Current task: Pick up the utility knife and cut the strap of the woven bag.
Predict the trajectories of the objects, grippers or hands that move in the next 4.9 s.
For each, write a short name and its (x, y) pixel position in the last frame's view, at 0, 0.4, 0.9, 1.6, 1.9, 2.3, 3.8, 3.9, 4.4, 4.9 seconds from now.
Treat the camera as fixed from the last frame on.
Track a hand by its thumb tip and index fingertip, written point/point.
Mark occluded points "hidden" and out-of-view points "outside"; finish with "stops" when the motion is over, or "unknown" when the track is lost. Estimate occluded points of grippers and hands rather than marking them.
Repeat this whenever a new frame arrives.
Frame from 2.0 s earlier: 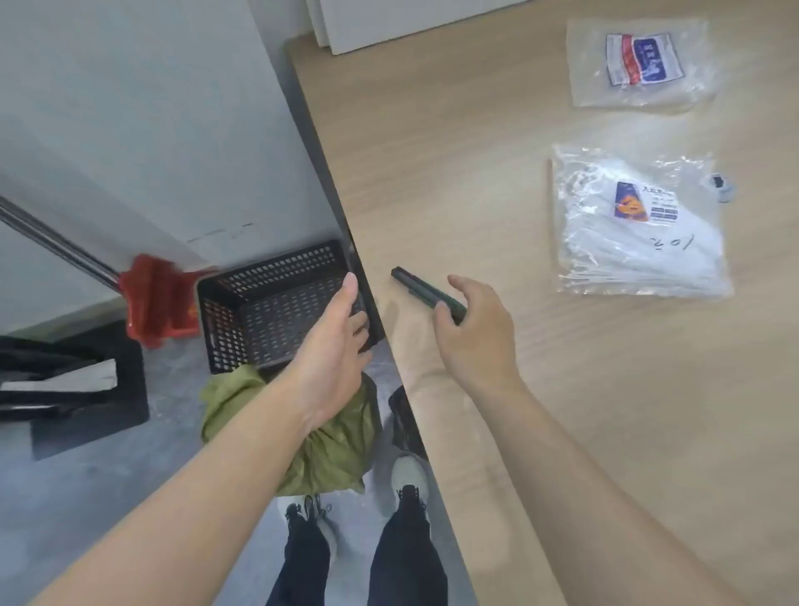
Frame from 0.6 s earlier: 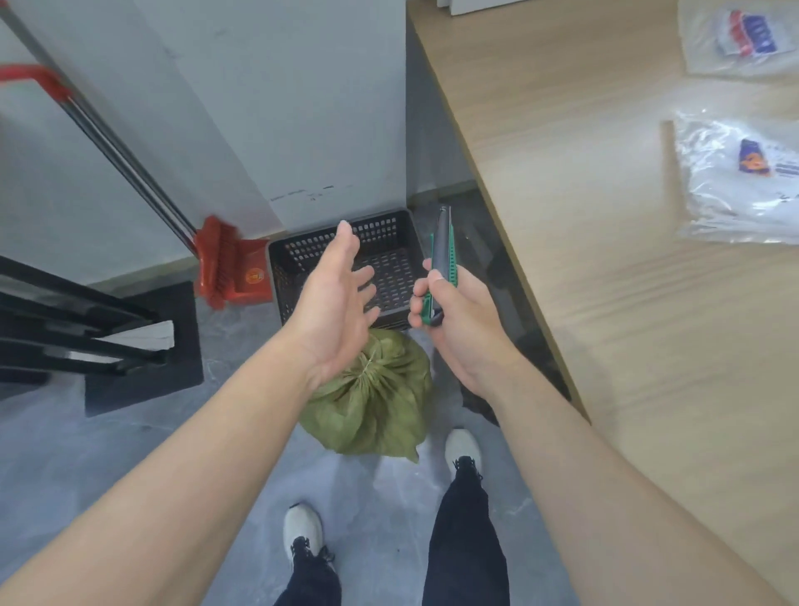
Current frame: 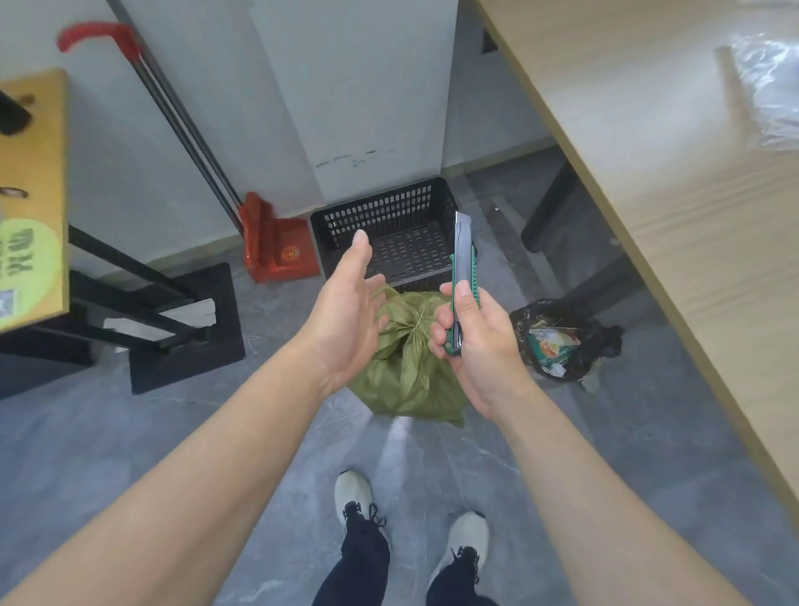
green utility knife: (462, 282) (453, 329) (448, 334) (451, 332) (442, 339) (439, 351) (442, 341) stops
left hand: (366, 230)/(370, 240) (393, 304)/(389, 294) (418, 336)/(419, 329) (412, 332)/(410, 331) (407, 328)/(409, 330) (406, 332)/(405, 332) (425, 337)/(420, 333) (422, 337)/(419, 337) (418, 337)/(415, 344) (415, 340)/(414, 344)
right hand: (459, 284)/(441, 291) (460, 328)/(439, 328) (454, 336)/(440, 334) (455, 335)/(445, 339) (439, 344)/(443, 344) (434, 353)/(435, 339) (436, 342)/(443, 330) (437, 340)/(444, 330) (432, 338)/(444, 332) (430, 339)/(444, 331)

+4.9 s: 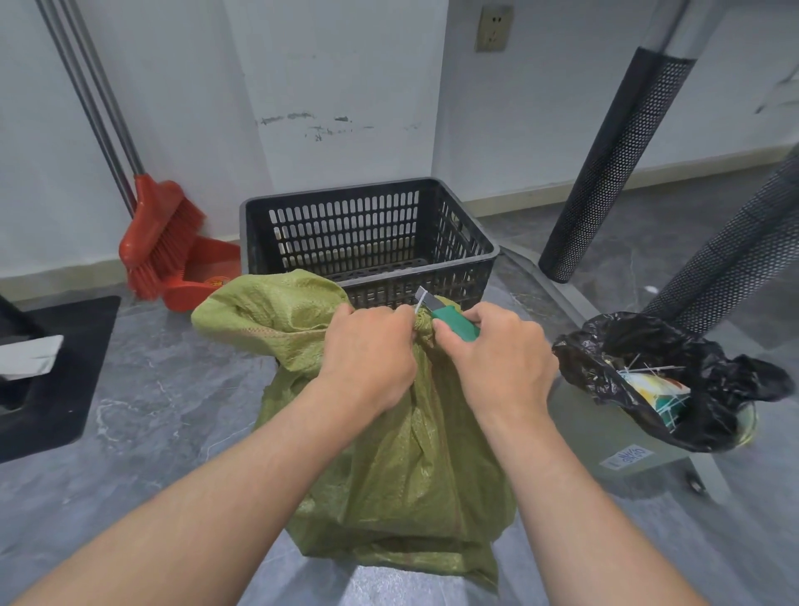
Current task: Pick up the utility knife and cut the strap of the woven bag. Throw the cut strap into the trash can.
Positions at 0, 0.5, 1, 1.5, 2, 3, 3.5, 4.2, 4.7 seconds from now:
green utility knife: (454, 321) (473, 287) (460, 316) (445, 325) (479, 307) (454, 308) (487, 298) (643, 448) (632, 555)
green woven bag: (390, 431) (384, 442) (389, 435) (375, 418) (382, 395) (369, 396) stops
white plastic strap: (418, 304) (406, 312) (415, 314) (396, 309) (340, 325) (233, 309) (371, 253) (575, 422) (581, 524)
left hand: (403, 323)/(402, 330) (411, 343)/(407, 339) (412, 306)/(407, 359) (387, 317)/(391, 293) (319, 315)/(315, 338) (178, 294)/(203, 319) (353, 247)/(369, 252) (538, 437)/(551, 425) (566, 537)/(572, 541)
right hand: (436, 315)/(464, 308) (479, 283)/(472, 319) (444, 324)/(443, 336) (406, 334)/(430, 350) (456, 312)/(473, 346) (423, 325)/(449, 326) (465, 313)/(470, 305) (644, 452)/(638, 435) (629, 554)/(639, 553)

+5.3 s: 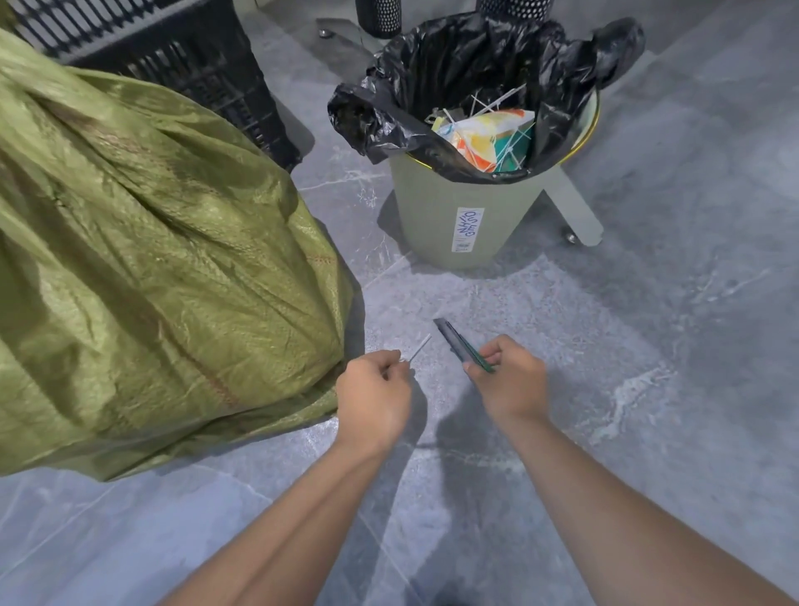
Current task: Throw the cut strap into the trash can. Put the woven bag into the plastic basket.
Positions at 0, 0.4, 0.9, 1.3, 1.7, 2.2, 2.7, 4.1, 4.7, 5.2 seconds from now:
green woven bag: (144, 275) (144, 275) (144, 275) (144, 275) (144, 275) (144, 275) (119, 283) outside outside outside
white plastic strap: (418, 350) (441, 329) (424, 180) (541, 92) (507, 106) hidden hidden hidden hidden hidden
left hand: (401, 365)/(409, 367) (387, 335)/(403, 320) (357, 220)/(381, 179) (281, 163)/(310, 164) (228, 142)/(259, 152) (34, 153)/(81, 160) outside unknown
right hand: (468, 363)/(479, 359) (467, 306)/(456, 311) (469, 147)/(456, 170) (526, 94)/(510, 110) (494, 119)/(486, 124) (242, 109)/(251, 113) (122, 311)/(183, 186) unknown

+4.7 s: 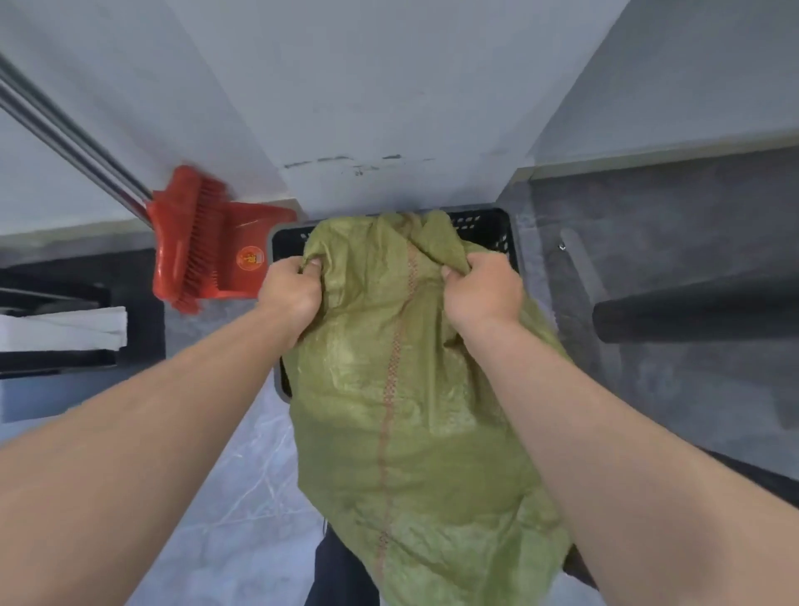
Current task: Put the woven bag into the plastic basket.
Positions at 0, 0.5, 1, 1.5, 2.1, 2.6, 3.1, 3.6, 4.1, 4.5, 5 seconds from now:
green woven bag: (418, 400) (402, 329) (412, 314) (413, 316) (402, 319) (384, 323) (360, 339) (377, 376) (509, 455) hidden hidden
left hand: (316, 253)/(329, 278) (346, 280)/(333, 267) (364, 327)/(337, 297) (399, 440)/(359, 413) (395, 476)/(375, 464) (375, 438)/(382, 448) (334, 402)/(323, 441) (266, 345)/(285, 368) (215, 233)/(312, 244) unknown
right hand: (451, 266)/(445, 281) (398, 239)/(414, 217) (453, 256)/(452, 254) (405, 308)/(426, 299) (392, 301)/(391, 291) (426, 259)/(413, 247) (509, 253)/(484, 226) (582, 231)/(534, 240) (720, 195)/(695, 157) unknown

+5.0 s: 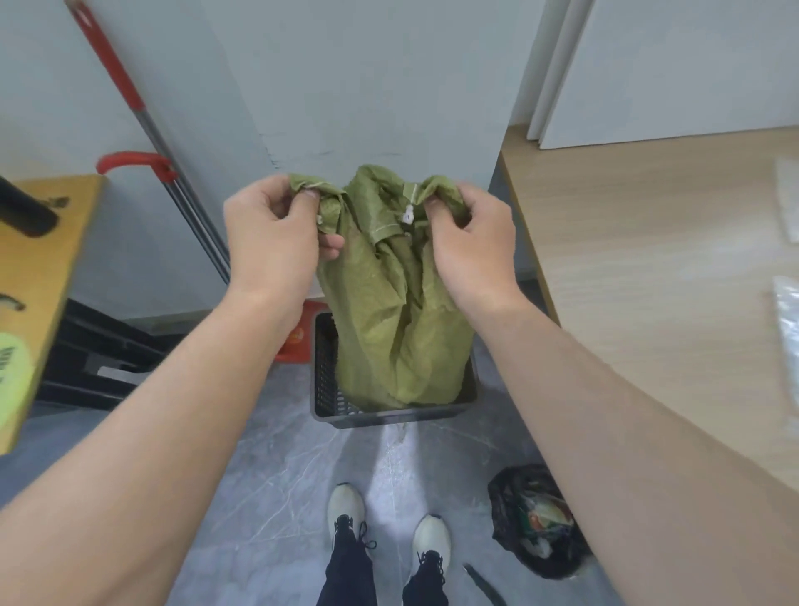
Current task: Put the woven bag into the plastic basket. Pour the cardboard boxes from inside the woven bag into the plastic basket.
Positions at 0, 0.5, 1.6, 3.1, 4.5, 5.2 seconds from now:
green woven bag: (393, 294) (400, 251) (392, 163) (170, 156) hidden hidden
left hand: (310, 190)/(333, 193) (301, 84)/(321, 78) outside outside unknown
right hand: (430, 195)/(419, 208) (448, 113)/(436, 124) outside outside unknown

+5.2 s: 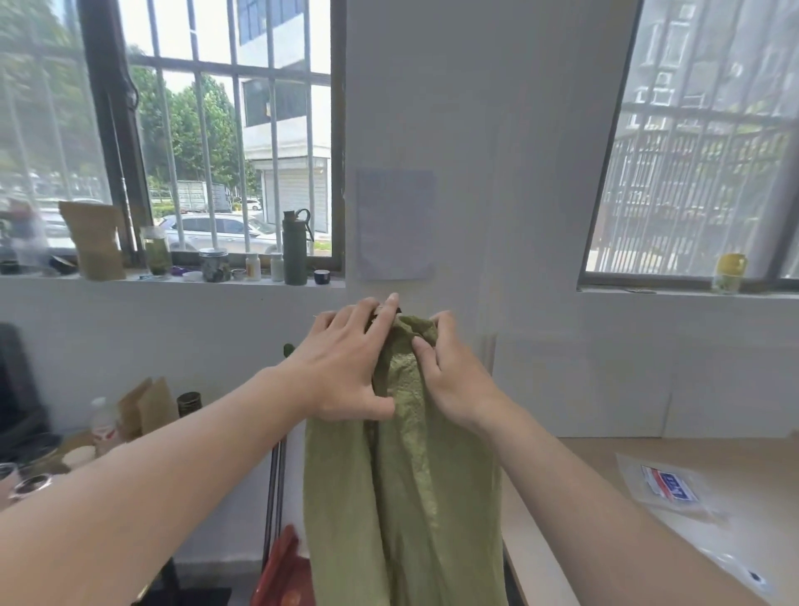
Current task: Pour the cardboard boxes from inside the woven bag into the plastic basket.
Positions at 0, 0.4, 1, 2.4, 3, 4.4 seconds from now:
green woven bag: (402, 469) (427, 484) (392, 468) (387, 465) (388, 485) (412, 468)
left hand: (397, 400)/(394, 291) (399, 411)/(390, 398) (391, 386)/(387, 380) (387, 383)/(384, 383) (393, 409)/(394, 359) (406, 383)/(400, 353)
right hand: (413, 335)/(423, 337) (408, 321)/(411, 327) (414, 432)/(401, 337) (415, 412)/(416, 329) (422, 412)/(422, 398) (438, 387)/(446, 380)

